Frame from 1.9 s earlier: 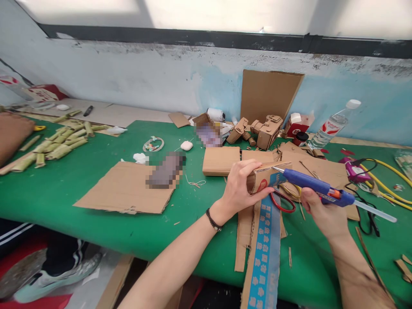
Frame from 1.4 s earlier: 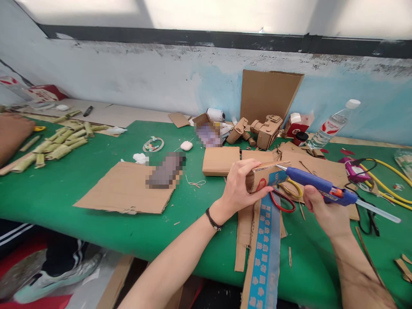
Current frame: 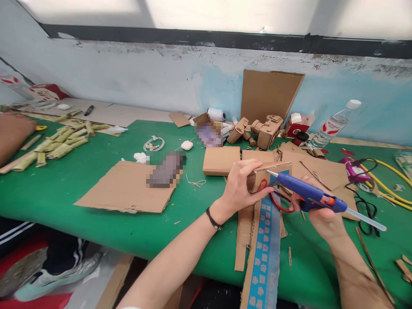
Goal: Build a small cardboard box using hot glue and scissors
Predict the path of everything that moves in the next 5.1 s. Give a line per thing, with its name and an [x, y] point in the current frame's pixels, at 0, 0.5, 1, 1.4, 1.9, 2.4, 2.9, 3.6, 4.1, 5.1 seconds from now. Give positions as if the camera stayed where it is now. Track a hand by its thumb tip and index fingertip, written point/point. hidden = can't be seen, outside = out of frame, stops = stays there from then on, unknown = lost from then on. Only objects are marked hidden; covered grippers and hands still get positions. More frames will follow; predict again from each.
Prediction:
blue hot glue gun: [310, 193] [312, 192] [313, 190] [315, 189] [318, 188] [320, 186] [322, 184] [323, 183] [325, 182] [326, 181]
right hand: [327, 218]/[296, 199] [317, 207]/[300, 194] [312, 199]/[301, 196] [313, 197]/[303, 195] [314, 193]/[307, 191] [315, 188]/[309, 191] [317, 185]/[310, 190] [319, 184]/[311, 193] [319, 183]/[313, 193] [325, 184]/[311, 189]

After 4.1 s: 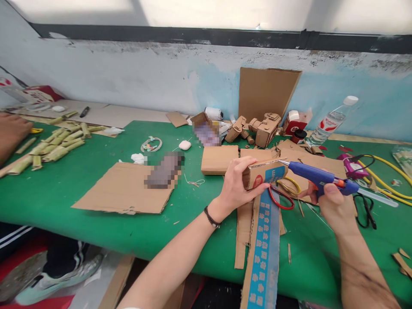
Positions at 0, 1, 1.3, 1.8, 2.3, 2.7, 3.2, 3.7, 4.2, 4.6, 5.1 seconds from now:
blue hot glue gun: [323, 179] [324, 178] [324, 179] [323, 179] [323, 177] [324, 176] [326, 175] [327, 174] [329, 173] stops
right hand: [317, 179]/[311, 190] [323, 180]/[309, 186] [327, 182]/[310, 188] [322, 182]/[309, 190] [320, 178]/[310, 189] [319, 177]/[311, 191] [320, 177]/[315, 192] [324, 176]/[316, 188] [322, 176]/[319, 188] stops

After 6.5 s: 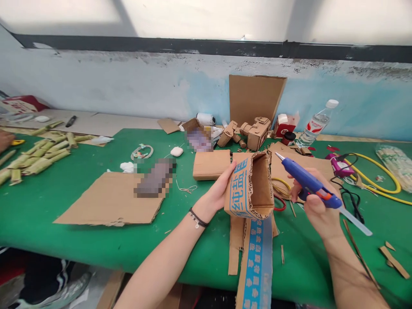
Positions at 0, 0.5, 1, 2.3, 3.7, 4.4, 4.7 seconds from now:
blue hot glue gun: [309, 182] [290, 183] [316, 169] hidden [285, 175] [273, 181] [276, 186]
folded cardboard piece with blue print: [250, 185] [244, 177] [245, 174] [271, 198] [250, 162] [256, 159] [258, 163]
left hand: [237, 163]/[250, 167] [229, 156]/[249, 159] [223, 153]/[235, 156] [250, 183]/[270, 176] [244, 166]/[240, 157] [257, 179]/[240, 155] [264, 186]/[241, 155]
right hand: [306, 193]/[294, 180] [280, 190]/[278, 179] [298, 174]/[299, 172] unknown

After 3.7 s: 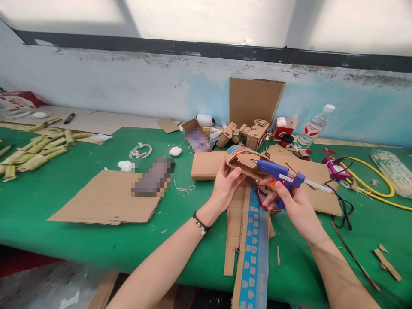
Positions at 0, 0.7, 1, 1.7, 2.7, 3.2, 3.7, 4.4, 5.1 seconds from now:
blue hot glue gun: [281, 176] [270, 182] [273, 187] [272, 190] [268, 184] [267, 182] stops
folded cardboard piece with blue print: [248, 163] [254, 161] [255, 164] [256, 167] [251, 161] [250, 159] [250, 157] stops
left hand: [242, 167]/[238, 158] [255, 180]/[238, 156] [261, 187]/[239, 156] [264, 194]/[242, 152] [259, 186]/[238, 150] [256, 182]/[234, 149] [254, 180]/[234, 149] [253, 179]/[234, 148] [252, 177]/[232, 149]
right hand: [273, 181]/[263, 183] [268, 180]/[257, 187] [270, 179]/[262, 187] [265, 182]/[267, 194] [266, 179]/[269, 198] [267, 180]/[270, 199] [267, 180]/[271, 200] stops

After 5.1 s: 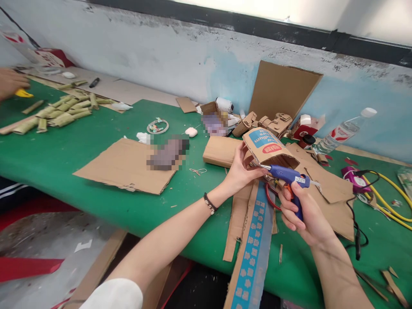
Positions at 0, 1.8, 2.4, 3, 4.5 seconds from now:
blue hot glue gun: [290, 179] hidden hidden [314, 170] [314, 170]
folded cardboard piece with blue print: [268, 149] [274, 165] [279, 185] [278, 193] [277, 196]
left hand: [271, 171]/[251, 139] [250, 147]/[270, 159] [267, 159]/[273, 171] [272, 166]/[273, 169] [273, 170]/[273, 171]

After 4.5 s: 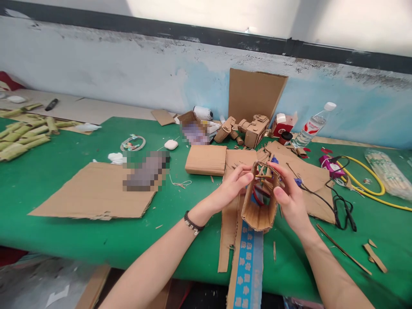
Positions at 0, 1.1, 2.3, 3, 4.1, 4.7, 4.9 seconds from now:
left hand: [253, 172]/[256, 171] [253, 179]/[257, 170] [249, 222]/[260, 171] [244, 237]/[261, 170] [252, 215]/[262, 169] stops
right hand: [271, 185]/[268, 166] [267, 198]/[269, 170] [265, 225]/[271, 199] [266, 227]/[267, 204] [266, 222]/[267, 194] stops

